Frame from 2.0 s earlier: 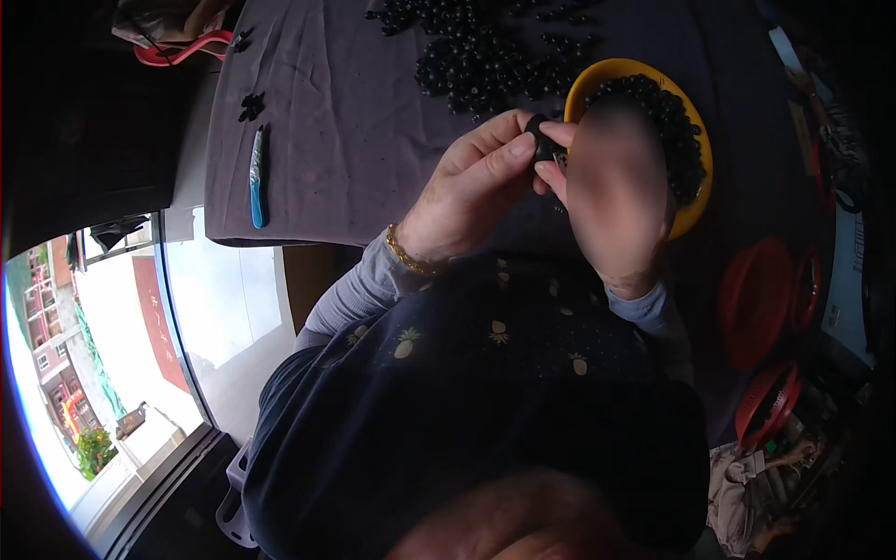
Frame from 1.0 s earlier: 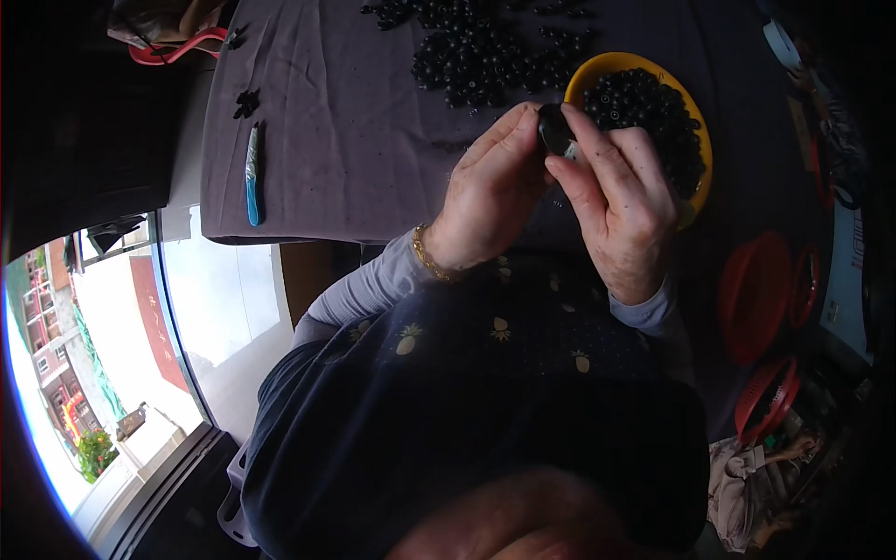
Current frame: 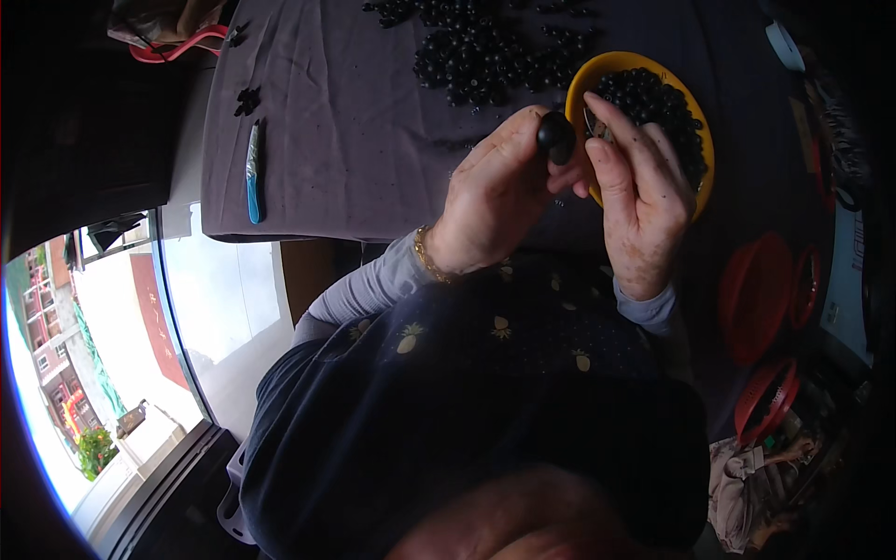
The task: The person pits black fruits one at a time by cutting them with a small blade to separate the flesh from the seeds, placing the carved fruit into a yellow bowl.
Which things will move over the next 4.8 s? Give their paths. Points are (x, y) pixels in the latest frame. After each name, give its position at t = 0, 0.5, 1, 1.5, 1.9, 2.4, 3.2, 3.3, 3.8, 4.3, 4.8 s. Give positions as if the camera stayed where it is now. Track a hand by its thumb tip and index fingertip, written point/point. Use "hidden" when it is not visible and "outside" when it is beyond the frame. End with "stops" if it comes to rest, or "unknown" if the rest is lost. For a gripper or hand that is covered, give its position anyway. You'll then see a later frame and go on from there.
small blade with white handle: (598, 132) (578, 157) (568, 183) (588, 188) (609, 156) (588, 171) (581, 177) (583, 179) (581, 179) (575, 170) (592, 207)
black oval fruit: (556, 136) (557, 139) (555, 132) (577, 155) (574, 149) (570, 155) (564, 163) (564, 166) (561, 167) stops
left hand: (523, 116)/(566, 147) (525, 120)/(564, 134) (527, 125)/(562, 136) (553, 140)/(584, 150) (549, 126)/(588, 149) (539, 126)/(582, 132) (535, 130)/(575, 143) (535, 129)/(574, 143) (531, 130)/(578, 144) (541, 144)/(582, 157) (523, 119)/(578, 139)
right hand: (573, 149)/(588, 101) (570, 164)/(575, 120) (543, 188)/(556, 133) (578, 172)/(585, 138) (580, 176)/(596, 130) (575, 177)/(581, 130) (572, 186)/(576, 140) (573, 187)/(577, 141) (573, 188)/(575, 141) (557, 186)/(574, 144) (568, 204)/(581, 148)

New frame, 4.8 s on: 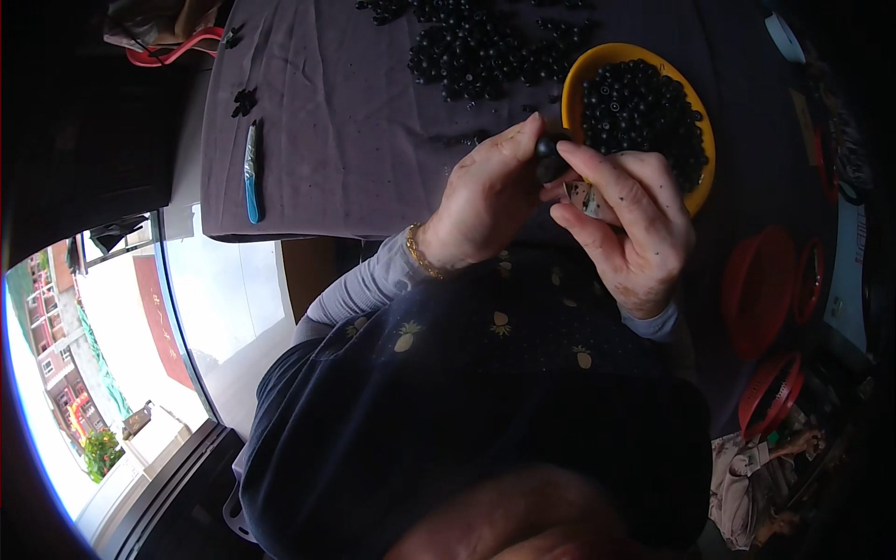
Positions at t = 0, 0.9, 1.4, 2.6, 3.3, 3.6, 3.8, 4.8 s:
small blade with white handle: (587, 200) (557, 213) (580, 158) (578, 180) (663, 151) (625, 154) (570, 168) (550, 145)
black oval fruit: (550, 157) (554, 141) (559, 133) (565, 147) hidden hidden hidden hidden
black oval fruit: hidden hidden hidden hidden hidden (457, 85) (529, 121) (550, 118)
left hand: (515, 113)/(572, 131) (524, 121)/(563, 134) (529, 119)/(566, 121) (538, 128)/(570, 140) (447, 93)/(426, 88) (471, 95)/(448, 83) (517, 130)/(535, 117) (525, 120)/(556, 120)
right hand: (563, 198)/(573, 141) (549, 188)/(547, 158) (569, 165)/(577, 117) (563, 163)/(574, 126) (645, 138)/(653, 126) (599, 141)/(604, 116) (544, 159)/(547, 104) (551, 137)/(564, 103)

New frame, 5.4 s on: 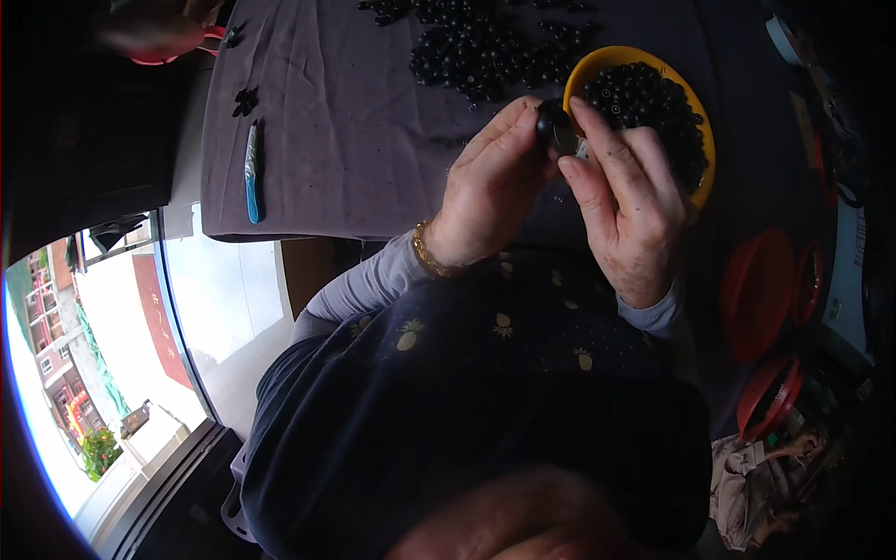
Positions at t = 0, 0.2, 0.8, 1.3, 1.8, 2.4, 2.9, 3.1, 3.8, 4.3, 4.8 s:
small blade with white handle: (581, 148) (578, 149) (587, 148) (574, 160) (571, 162) (577, 161) (559, 182) (558, 186) (674, 167) (630, 166) (633, 168)
black oval fruit: (556, 127) (558, 127) (552, 127) (549, 136) (546, 138) (546, 137) (534, 128) (546, 147) hidden hidden hidden
left hand: (520, 114)/(563, 112) (523, 117)/(564, 112) (521, 119)/(563, 118) (519, 120)/(561, 125) (516, 126)/(559, 130) (509, 119)/(555, 125) (509, 119)/(549, 132) (522, 121)/(552, 140) (462, 100)/(462, 90) (467, 106)/(462, 92) (466, 107)/(465, 93)
right hand: (560, 162)/(577, 105) (555, 163)/(571, 108) (579, 161)/(584, 106) (564, 168)/(567, 117) (565, 174)/(565, 122) (559, 176)/(571, 122) (554, 182)/(544, 127) (558, 169)/(549, 125) (656, 154)/(667, 143) (606, 154)/(618, 137) (610, 157)/(615, 140)

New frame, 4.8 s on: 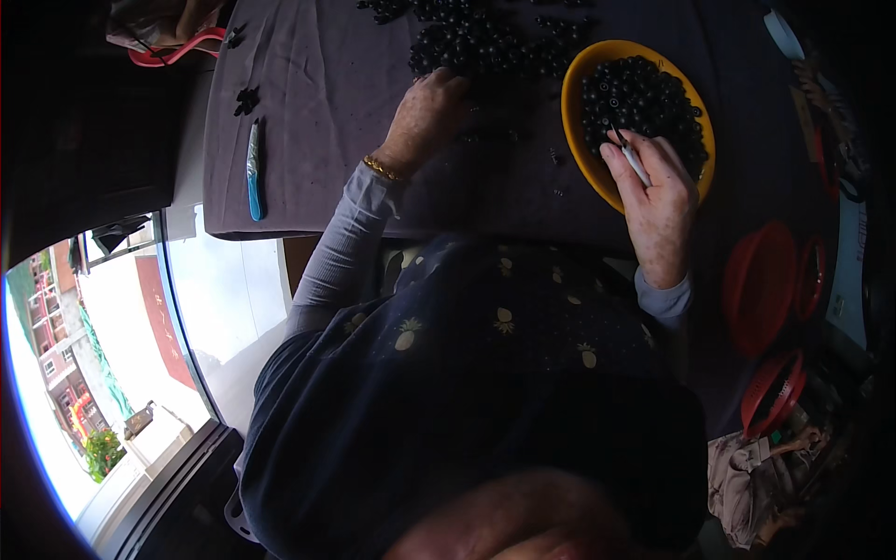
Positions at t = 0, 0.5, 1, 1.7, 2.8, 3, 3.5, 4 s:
small blade with white handle: (633, 160) (598, 158) (557, 157) (555, 124) (560, 140) (560, 143) (572, 131) (562, 139)
black oval fruit: hidden (510, 98) (552, 124) (524, 102) (536, 118) (536, 122) (533, 117) (537, 124)
left hand: (466, 103)/(464, 90) (500, 114)/(515, 95) (534, 125)/(556, 123) (499, 98)/(532, 101) (507, 110)/(543, 110) (506, 118)/(543, 117) (500, 105)/(546, 115) (505, 107)/(551, 117)
right hand: (609, 149)/(614, 132) (566, 148)/(571, 111) (547, 147)/(552, 109) (536, 148)/(558, 90) (539, 153)/(556, 109) (539, 155)/(552, 110) (553, 142)/(564, 104) (563, 146)/(561, 108)

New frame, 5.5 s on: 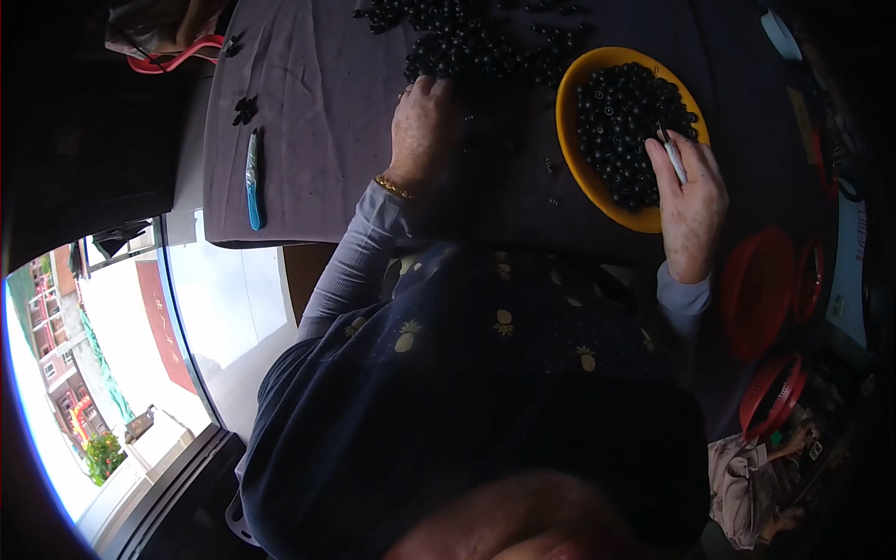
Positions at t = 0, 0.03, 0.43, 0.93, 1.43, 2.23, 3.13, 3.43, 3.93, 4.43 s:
small blade with white handle: (673, 157) (668, 157) (590, 147) (582, 167) (610, 164) (595, 185) (532, 118) (538, 123) (548, 132) (545, 138)
black oval fruit: hidden hidden hidden hidden hidden (542, 140) (490, 130) (506, 128) (520, 115) (524, 119)
left hand: (447, 102)/(445, 93) (448, 104)/(446, 96) (468, 101)/(462, 96) (506, 198)/(517, 179) (534, 158)/(524, 140) (517, 133)/(546, 146) (475, 123)/(510, 131) (473, 118)/(510, 124) (494, 107)/(525, 113) (490, 113)/(530, 112)
right hand: (651, 144)/(663, 132) (646, 144)/(659, 131) (570, 138)/(578, 119) (562, 161)/(569, 152) (590, 157)/(591, 149) (566, 171)/(566, 138) (491, 140)/(488, 117) (504, 139)/(489, 107) (531, 152)/(548, 103) (532, 145)/(532, 102)

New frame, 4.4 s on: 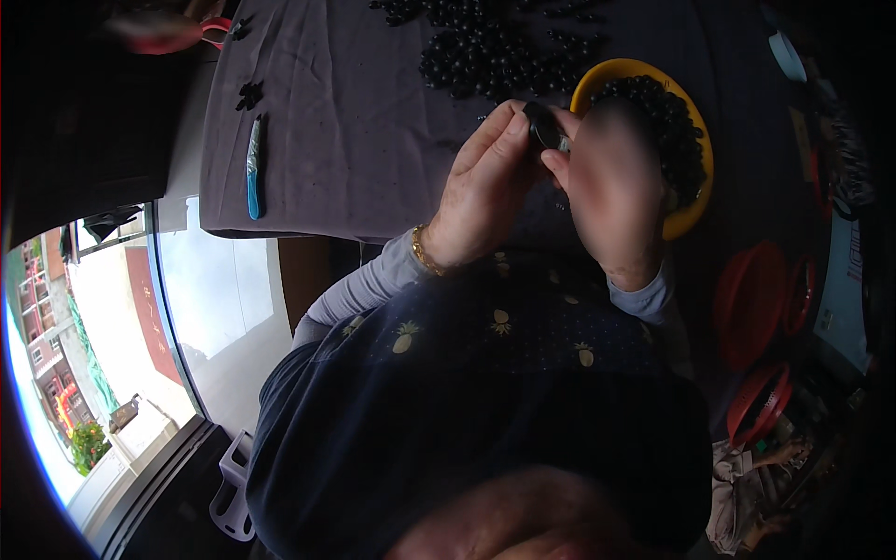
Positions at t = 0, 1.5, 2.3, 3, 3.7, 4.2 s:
small blade with white handle: (563, 144) (556, 151) (572, 180) (567, 177) (658, 162) (591, 171)
black oval fruit: (543, 125) (534, 133) (533, 138) (551, 148) hidden hidden
left hand: (511, 115)/(549, 117) (494, 116)/(540, 120) (503, 120)/(543, 133) (529, 128)/(554, 151) (453, 97)/(440, 88) (452, 109)/(450, 99)
right hand: (549, 150)/(553, 109) (545, 159)/(550, 115) (544, 182)/(551, 130) (556, 166)/(556, 126) (638, 151)/(641, 133) (571, 167)/(578, 142)

